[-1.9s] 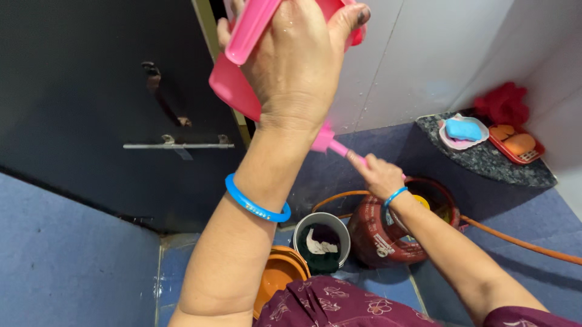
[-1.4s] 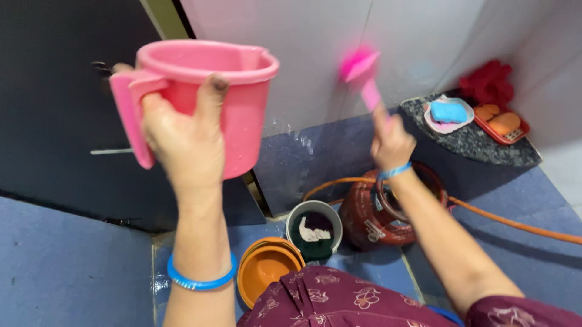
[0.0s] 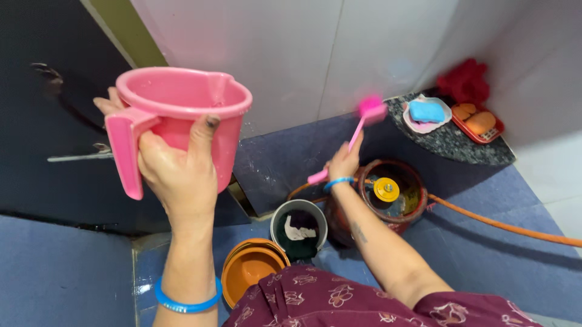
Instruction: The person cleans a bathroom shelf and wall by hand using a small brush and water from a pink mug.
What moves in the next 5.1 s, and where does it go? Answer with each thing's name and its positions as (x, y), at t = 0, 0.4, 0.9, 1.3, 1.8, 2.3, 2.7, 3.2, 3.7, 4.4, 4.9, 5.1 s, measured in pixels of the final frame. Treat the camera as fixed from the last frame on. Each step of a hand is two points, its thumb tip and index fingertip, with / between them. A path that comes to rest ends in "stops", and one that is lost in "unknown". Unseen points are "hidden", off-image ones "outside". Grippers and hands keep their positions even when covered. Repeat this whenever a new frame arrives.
pink plastic mug: (186, 123) (200, 145) (204, 150) (201, 119) (197, 114) (185, 169) (189, 176) (170, 181) (168, 179) (233, 127) (170, 136) (168, 162)
pink scrub brush: (355, 138) (310, 102) (311, 125) (311, 133) (307, 140) (332, 126) (331, 83) hidden hidden (292, 89) (322, 116) (333, 125)
left hand: (220, 113)/(122, 94) (221, 142)/(137, 113) (239, 140)/(164, 109) (249, 111)/(142, 78) (211, 93)/(152, 77) (159, 161)/(151, 150) (170, 180)/(159, 164) (158, 184)/(122, 163) (160, 187)/(118, 164) (270, 137)/(228, 110) (200, 137)/(120, 123) (205, 158)/(140, 139)
right hand: (343, 146)/(360, 132) (323, 127)/(315, 108) (328, 121)/(306, 114) (323, 134)/(306, 126) (312, 139)/(296, 132) (337, 122)/(321, 114) (347, 95)/(325, 78) unknown

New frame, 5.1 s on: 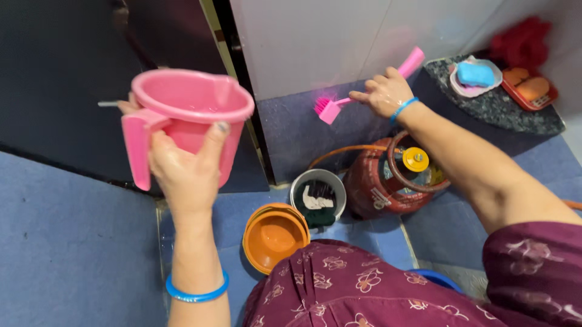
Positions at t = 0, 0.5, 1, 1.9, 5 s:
pink plastic mug: (193, 121) (237, 40) (200, 98) outside outside
pink scrub brush: (359, 96) (359, 73) (328, 102) outside (122, 50)
left hand: (231, 118)/(164, 96) (278, 40)/(170, 14) (228, 100)/(157, 78) (2, 157)/outside outside
right hand: (361, 90)/(345, 89) (370, 74)/(378, 55) (334, 99)/(323, 86) (270, 23)/outside (131, 61)/(127, 51)

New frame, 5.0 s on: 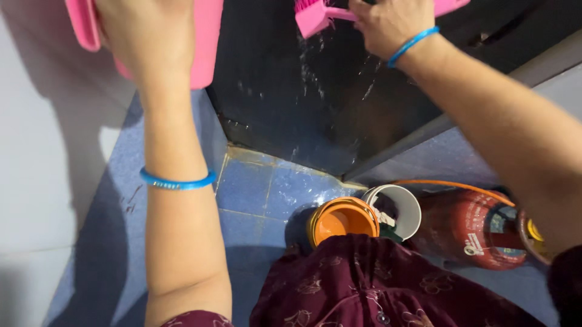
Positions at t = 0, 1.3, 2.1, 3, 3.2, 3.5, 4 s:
pink plastic mug: (186, 32) (397, 226) outside outside outside outside outside
pink scrub brush: (359, 15) outside outside outside outside outside outside
left hand: outside (405, 217)/(393, 178) outside outside outside outside outside
right hand: (361, 27)/(362, 17) outside outside outside outside outside outside

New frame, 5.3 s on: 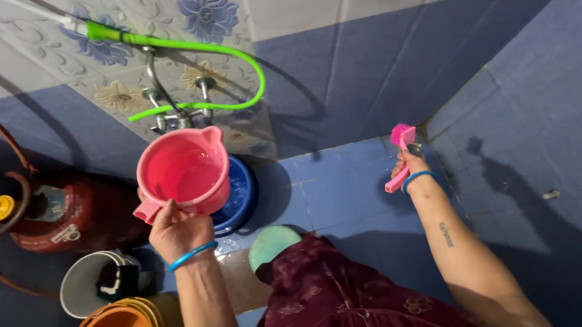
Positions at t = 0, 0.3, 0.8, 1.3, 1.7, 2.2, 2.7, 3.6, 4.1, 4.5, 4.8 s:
pink plastic mug: (186, 173) (212, 152) (259, 120) outside outside outside outside outside outside outside outside
pink scrub brush: (404, 158) (422, 155) (376, 126) (322, 48) outside outside outside outside outside outside outside
left hand: (169, 201)/(151, 183) (205, 182)/(169, 155) (276, 141)/(225, 108) outside outside outside outside outside outside outside outside
right hand: (402, 149)/(402, 158) (418, 148)/(422, 155) (380, 128)/(375, 128) (341, 65)/(323, 43) outside (378, 14)/outside (394, 3)/outside outside outside outside outside

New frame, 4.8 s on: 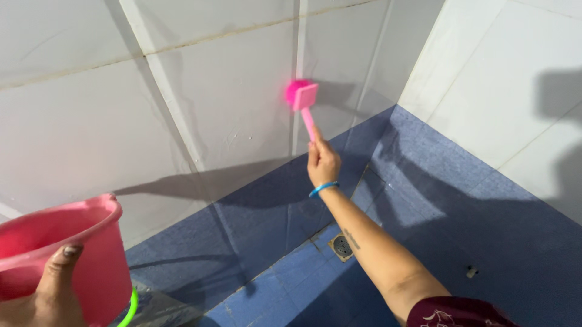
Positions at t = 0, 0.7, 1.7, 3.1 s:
pink plastic mug: (62, 259) (121, 218) (68, 286) (157, 176)
pink scrub brush: (309, 124) (239, 188) (281, 182) (279, 173)
left hand: (90, 244)/(58, 242) (167, 209)/(86, 202) (95, 274)/(30, 282) (172, 170)/(120, 166)
right hand: (307, 151)/(305, 132) (264, 200)/(240, 192) (291, 194)/(293, 176) (282, 189)/(290, 171)

